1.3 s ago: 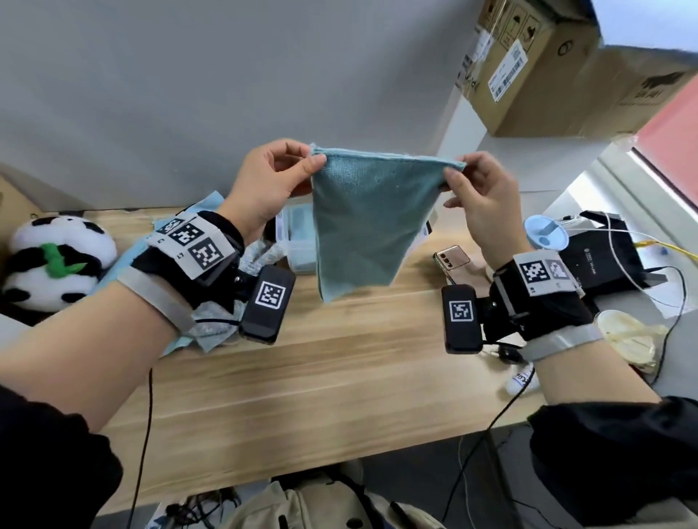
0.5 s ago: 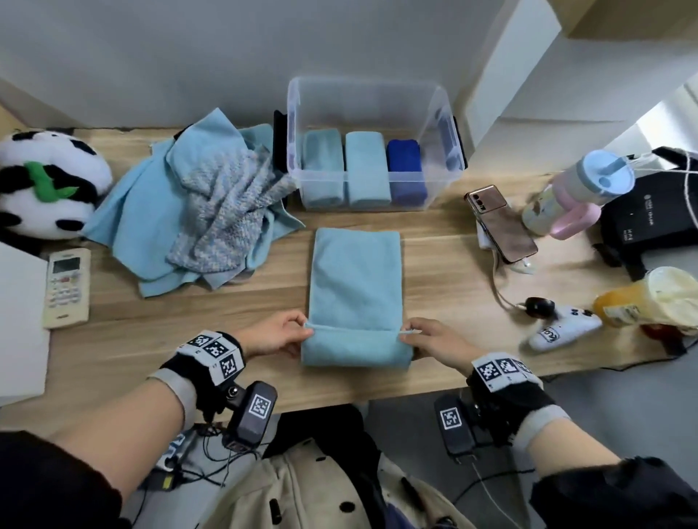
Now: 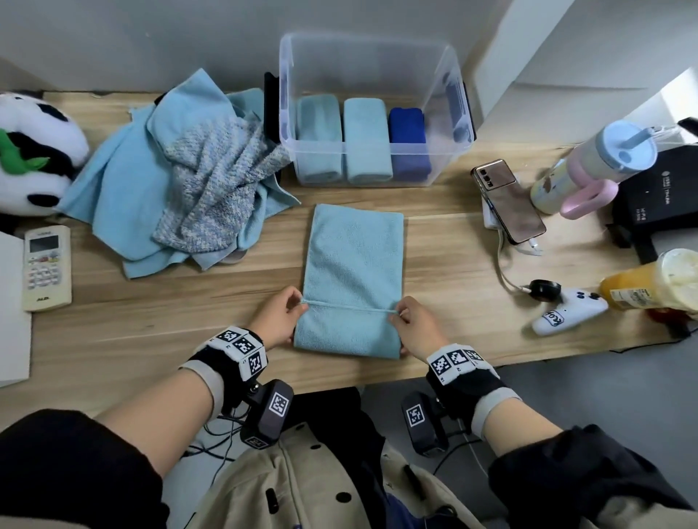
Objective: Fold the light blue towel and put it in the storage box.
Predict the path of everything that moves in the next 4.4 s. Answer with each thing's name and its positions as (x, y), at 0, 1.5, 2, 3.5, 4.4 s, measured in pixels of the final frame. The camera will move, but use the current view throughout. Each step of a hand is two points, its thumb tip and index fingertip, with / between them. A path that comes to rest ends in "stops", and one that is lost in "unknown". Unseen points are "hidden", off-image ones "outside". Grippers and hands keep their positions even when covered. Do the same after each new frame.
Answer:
light blue towel: (352, 284) (354, 266) (351, 266) (337, 279) (341, 283)
left hand: (306, 304)/(303, 307) (314, 282)/(305, 277) (313, 285)/(304, 286) (311, 253)/(296, 254) (336, 278)/(322, 275)
right hand: (389, 314)/(394, 316) (390, 290)/(397, 289) (369, 311)/(370, 277) (358, 302)/(372, 318) (353, 277)/(365, 283)

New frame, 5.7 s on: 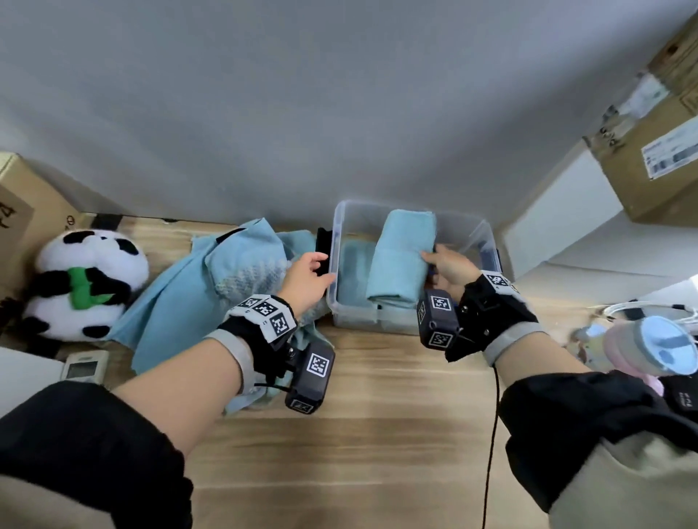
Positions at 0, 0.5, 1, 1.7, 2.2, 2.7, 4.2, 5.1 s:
light blue towel: (401, 257) (359, 265) (364, 272) stops
light blue towel: (249, 256) (249, 256) (249, 256) (249, 256) (271, 325) (320, 284) (463, 409) (435, 394)
gray knitted towel: (251, 286) (251, 286) (270, 300) (235, 281) (234, 296) (216, 279) (262, 339) (262, 339)
left hand: (335, 272)/(328, 255) (337, 275)/(330, 254) (280, 306)/(280, 284) (186, 288)/(179, 275) (179, 295)/(178, 280) (156, 293)/(150, 277) (478, 507)/(462, 432) (384, 432)/(368, 409)
right hand: (419, 256)/(413, 247) (374, 269)/(371, 268) (395, 256)/(392, 256) (315, 348)/(312, 350) (276, 339)/(291, 347) (358, 260)/(338, 255) (528, 399)/(540, 404) (568, 372)/(605, 399)

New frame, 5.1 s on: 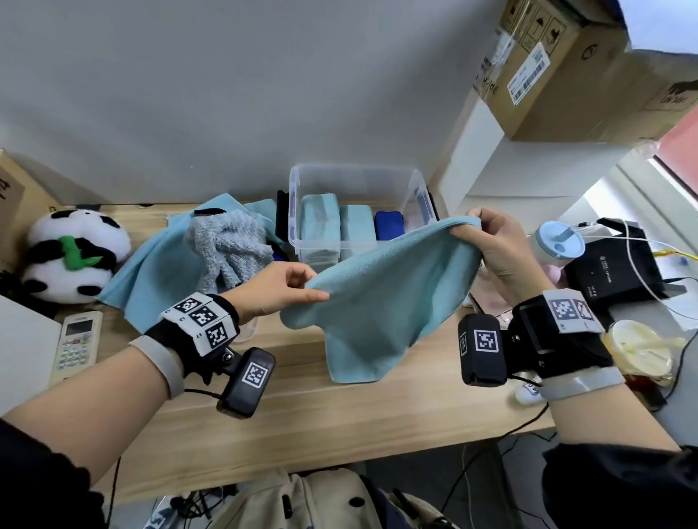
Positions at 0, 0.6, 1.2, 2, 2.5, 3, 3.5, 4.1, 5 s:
light blue towel: (384, 297) (366, 280) (376, 295) (352, 365) (353, 364) (352, 361) (353, 347) (352, 346) (365, 336)
left hand: (332, 298)/(321, 290) (287, 219)/(290, 218) (291, 266)/(294, 268) (287, 346)/(287, 341) (281, 359)/(282, 353) (282, 346)/(284, 350) (282, 310)/(280, 321) (283, 304)/(278, 314) (379, 301)/(378, 295)
right hand: (453, 227)/(470, 231) (475, 233)/(484, 248) (460, 287)/(445, 287) (441, 351)/(445, 379) (447, 329)/(452, 317) (427, 370)/(431, 365) (429, 323)/(434, 319) (426, 321)/(438, 324) (372, 313)/(376, 307)

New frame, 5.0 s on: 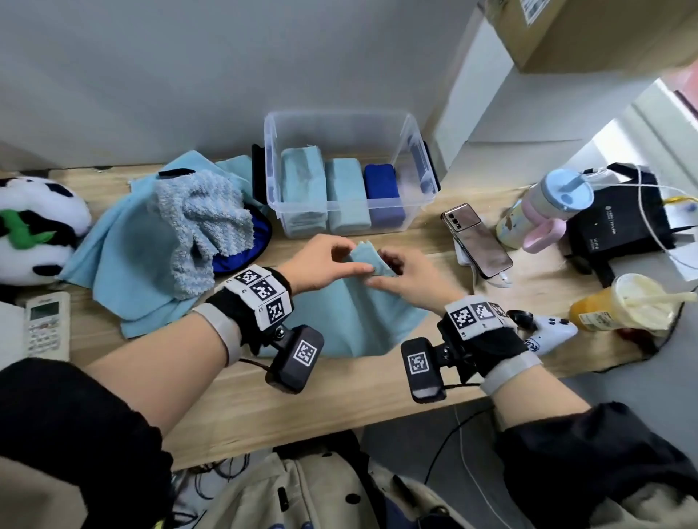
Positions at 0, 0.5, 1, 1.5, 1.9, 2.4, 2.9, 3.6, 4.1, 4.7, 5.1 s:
light blue towel: (358, 308) (344, 275) (357, 170) (340, 310) (340, 321) (339, 314) (340, 311) (337, 304) (338, 295) stops
left hand: (372, 269)/(370, 262) (323, 220)/(313, 236) (284, 115)/(294, 118) (301, 342)/(307, 342) (305, 368)/(309, 368) (296, 342)/(298, 345) (299, 334)/(294, 345) (298, 322)/(287, 319) (303, 324)/(306, 316) (298, 304)/(296, 301) (301, 311)/(295, 311)
right hand: (365, 282)/(369, 275) (413, 250)/(418, 251) (441, 113)/(443, 105) (383, 328)/(378, 335) (375, 385)/(375, 381) (373, 348)/(390, 366) (374, 353)/(388, 353) (366, 357)/(362, 347) (365, 332)/(373, 320) (370, 317)/(383, 312) (350, 351)/(341, 315)

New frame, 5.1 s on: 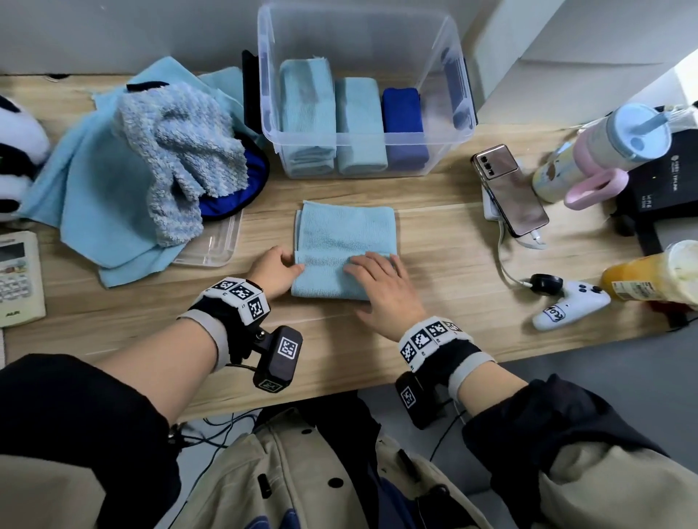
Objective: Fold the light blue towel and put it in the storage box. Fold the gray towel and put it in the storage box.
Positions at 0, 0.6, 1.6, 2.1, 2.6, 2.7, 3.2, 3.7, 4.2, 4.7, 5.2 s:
light blue towel: (344, 250) (334, 261) (340, 223) (378, 65) (366, 90) (360, 93) stops
gray knitted towel: (181, 153) (181, 153) (181, 153) (181, 153) (181, 153) (181, 153) (181, 153) (203, 161) (285, 170) (352, 234) (353, 227)
left hand: (303, 265)/(296, 263) (256, 259)/(259, 257) (337, 231)/(328, 201) (273, 87)/(270, 61) (267, 88)/(266, 60) (267, 87)/(270, 60) (240, 89)/(246, 68) (148, 144)/(145, 143) (226, 107)/(225, 110) (307, 237)/(319, 228) (332, 228)/(317, 217)
right hand: (357, 311)/(349, 271) (353, 251)/(346, 238) (350, 221)/(341, 222) (402, 79)/(398, 64) (397, 93)/(379, 93) (388, 102)/(378, 94) (392, 79)/(381, 74) (318, 120)/(302, 118) (290, 123)/(279, 159) (373, 185)/(411, 186) (417, 187)/(457, 204)

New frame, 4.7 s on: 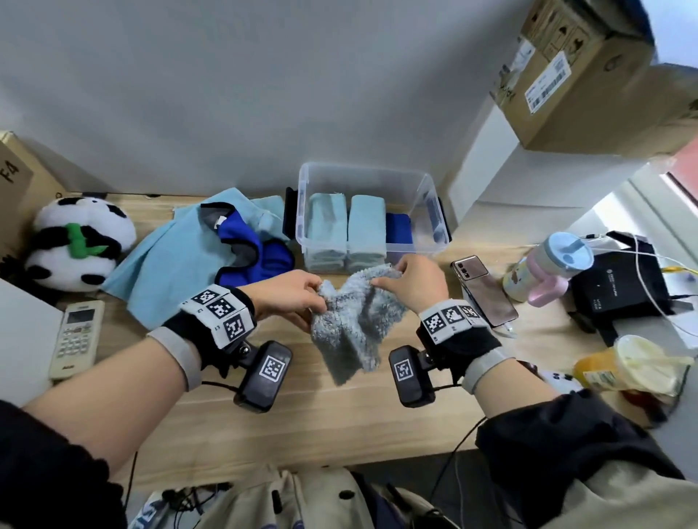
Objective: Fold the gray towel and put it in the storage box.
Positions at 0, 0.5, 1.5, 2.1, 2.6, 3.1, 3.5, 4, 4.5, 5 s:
gray knitted towel: (354, 319) (357, 312) (379, 262) (370, 246) (350, 345) (343, 347) (340, 333) (344, 339) (346, 337) (351, 328)
left hand: (323, 309)/(332, 304) (341, 304)/(332, 295) (341, 257)/(337, 256) (305, 244)/(312, 212) (281, 376)/(297, 351) (274, 362)/(280, 351) (286, 297)/(287, 298) (293, 300)/(284, 295) (295, 303)/(283, 295) (339, 301)/(331, 272)
right hand: (372, 276)/(399, 278) (403, 279)/(431, 291) (440, 190)/(460, 204) (442, 217)/(454, 228) (388, 370)/(409, 377) (404, 366)/(406, 368) (400, 309)/(400, 310) (401, 304)/(400, 306) (401, 310)/(417, 315) (377, 316)/(381, 297)

